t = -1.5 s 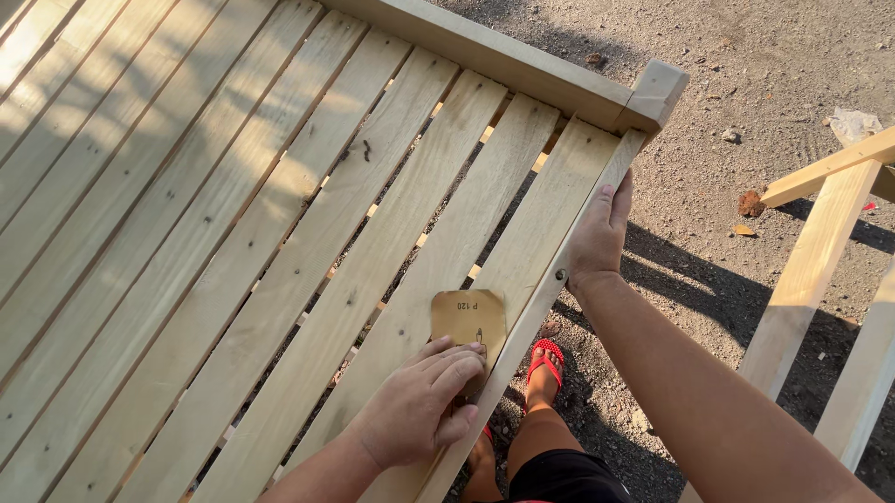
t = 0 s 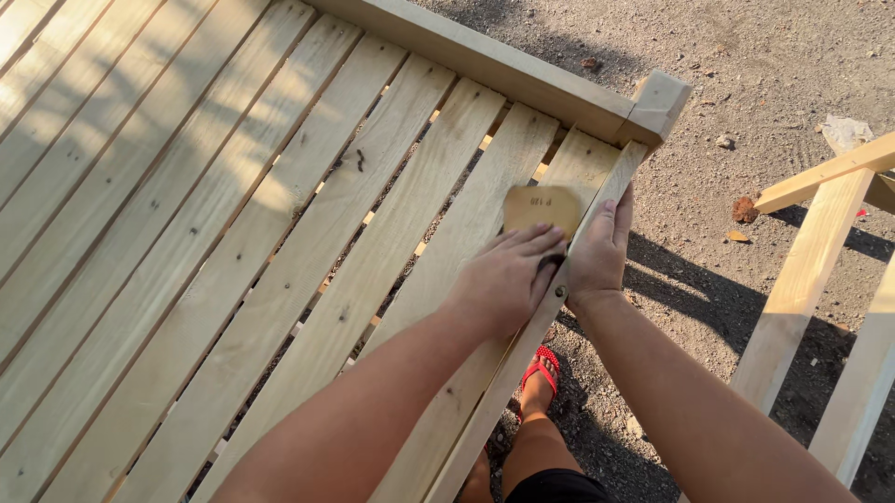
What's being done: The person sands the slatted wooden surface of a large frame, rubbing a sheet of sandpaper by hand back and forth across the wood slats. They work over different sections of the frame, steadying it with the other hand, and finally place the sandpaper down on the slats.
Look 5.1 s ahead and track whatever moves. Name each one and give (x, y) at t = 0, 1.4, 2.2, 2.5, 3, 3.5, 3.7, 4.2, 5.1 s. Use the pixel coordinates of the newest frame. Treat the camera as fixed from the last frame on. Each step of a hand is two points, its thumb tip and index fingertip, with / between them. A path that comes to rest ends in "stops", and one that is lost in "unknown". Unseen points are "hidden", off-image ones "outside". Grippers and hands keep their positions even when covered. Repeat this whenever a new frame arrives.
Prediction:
tan sandpaper sheet: (541, 212) (545, 133) (485, 286) (516, 239) (480, 311) (573, 138) (501, 213) (446, 256) (513, 142)
left hand: (562, 259)/(571, 230) (580, 182)/(582, 145) (489, 350)/(510, 314) (527, 295)/(549, 261) (496, 353)/(513, 330) (594, 177)/(608, 149) (504, 273)/(524, 235) (465, 317)/(470, 276) (537, 197)/(538, 156)
right hand: (614, 191)/(628, 165) (603, 206)/(619, 179) (605, 197)/(622, 167) (607, 194)/(626, 166) (610, 198)/(615, 175) (626, 238)/(612, 219) (606, 212)/(621, 166) (544, 192)/(531, 143) (551, 191)/(567, 132)

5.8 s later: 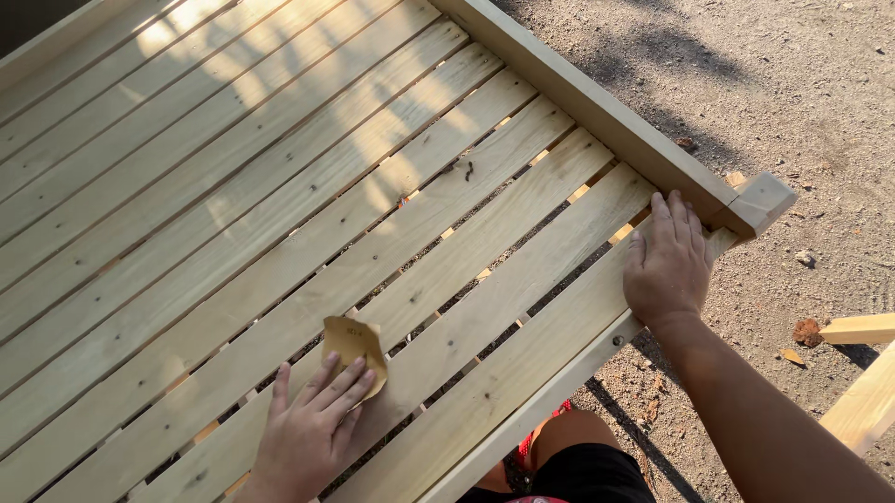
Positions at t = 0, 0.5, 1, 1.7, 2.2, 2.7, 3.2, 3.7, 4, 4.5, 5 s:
tan sandpaper sheet: (354, 349) (555, 174) (473, 236) (458, 289) (507, 258) (466, 297) (490, 288) (499, 282) (473, 299) (494, 280) (507, 273)
left hand: (360, 404)/(376, 366) (555, 187)/(556, 190) (450, 254)/(447, 240) (436, 318)/(438, 302) (495, 283)/(496, 275) (400, 308)/(369, 289) (358, 316)/(304, 308) stops
right hand: (634, 232)/(659, 191) (619, 234)/(654, 193) (511, 230)/(531, 220) (475, 268)/(471, 272) (531, 243)/(510, 250) (511, 285)/(472, 283) (520, 283)/(476, 275) (528, 277)/(479, 269) (503, 292)/(467, 286) (521, 276)/(480, 269) (521, 271)/(491, 263)

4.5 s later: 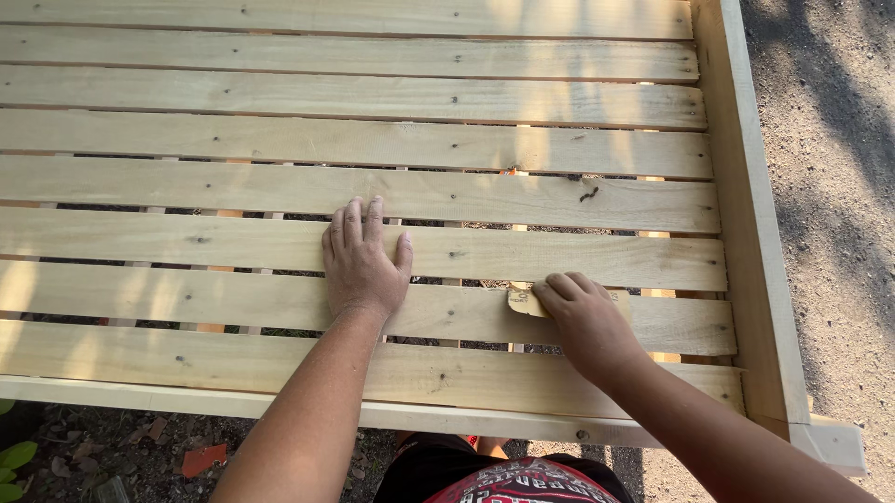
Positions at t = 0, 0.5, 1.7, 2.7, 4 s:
tan sandpaper sheet: (531, 300) (547, 304) (533, 311) (575, 311) (584, 311)

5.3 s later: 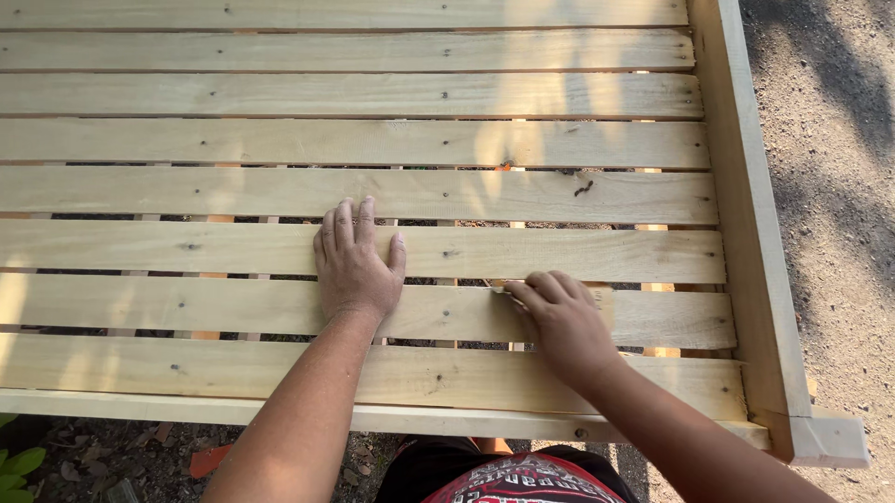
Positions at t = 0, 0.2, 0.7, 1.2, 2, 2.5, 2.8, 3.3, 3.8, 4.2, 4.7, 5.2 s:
tan sandpaper sheet: (557, 302) (560, 305) (564, 305) (687, 314) (593, 310) (580, 310) (662, 320) (483, 313) (580, 316) (453, 307) (603, 305) (461, 313)
left hand: (396, 236)/(362, 197) (395, 238)/(362, 199) (394, 237)/(362, 199) (393, 237)/(361, 199) (391, 237)/(359, 199) (391, 239)/(361, 200) (396, 237)/(364, 198) (414, 247)/(378, 203) (425, 252)/(399, 203) (447, 348)/(485, 319) (618, 350)/(656, 330) (417, 327)/(449, 302)
right hand: (521, 310)/(508, 280) (516, 314)/(503, 281) (518, 315)/(506, 280) (620, 309)/(611, 284) (554, 325)/(545, 288) (558, 343)/(530, 303) (634, 357)/(613, 315) (467, 346)/(444, 309) (542, 321)/(546, 274) (541, 336)/(536, 322) (706, 372)/(776, 364) (704, 364)/(774, 355)

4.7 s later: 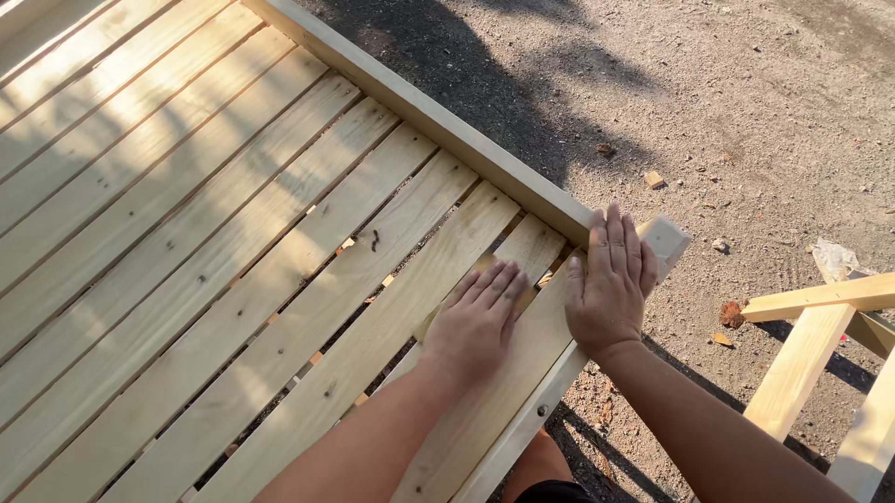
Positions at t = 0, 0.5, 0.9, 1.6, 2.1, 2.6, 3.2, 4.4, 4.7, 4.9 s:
tan sandpaper sheet: (478, 286) (401, 400) (451, 345) (504, 297) (378, 445) (281, 496) (452, 221) (379, 313) (379, 313) (355, 328)
small dark twig-like scrap: (375, 240) (375, 240) (375, 240) (375, 240) (375, 240) (375, 240) (375, 240) (402, 201) (408, 192) hidden
left hand: (515, 309)/(522, 269) (374, 453)/(378, 405) (461, 401)/(441, 341) (528, 329)/(504, 275) (396, 472)/(403, 425) (310, 495)/(303, 454) (510, 236)/(525, 210) (373, 253)/(380, 236) (416, 186)/(422, 181) (505, 140)/(497, 96)
right hand: (575, 261)/(602, 215) (570, 257)/(595, 209) (562, 260)/(595, 211) (557, 253)/(593, 198) (558, 249)/(595, 191) (560, 254)/(595, 197) (560, 272)/(596, 215) (554, 274)/(591, 218) stops

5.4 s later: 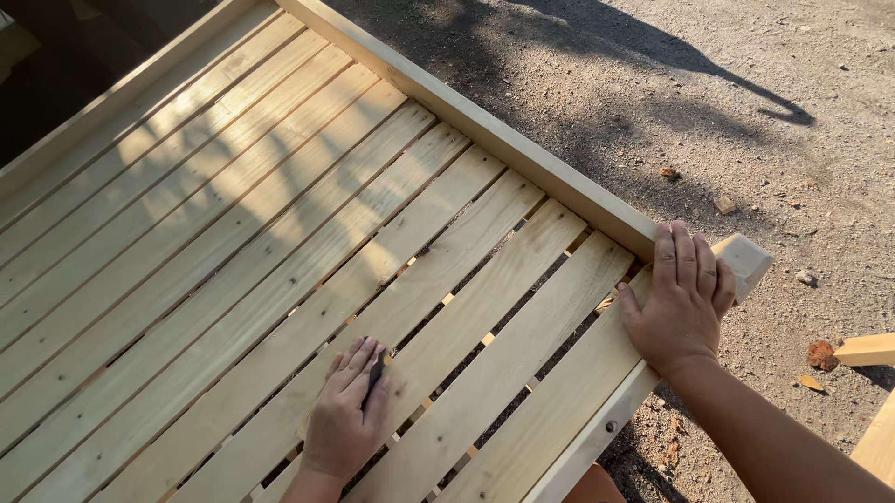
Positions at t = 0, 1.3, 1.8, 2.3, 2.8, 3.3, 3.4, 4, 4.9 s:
tan sandpaper sheet: (366, 369) (257, 299) (378, 148) (368, 132) (406, 138) (335, 194) (282, 236) (379, 143) (383, 146)
left hand: (386, 381)/(379, 347) (277, 324)/(268, 306) (415, 123)/(404, 105) (406, 114)/(400, 103) (428, 130)/(427, 113) (359, 210)/(361, 194) (316, 242)/(316, 227) (433, 131)/(436, 113) (439, 139)/(443, 123)
right hand: (622, 291)/(666, 228) (483, 241)/(500, 191) (483, 248)/(502, 197) stops

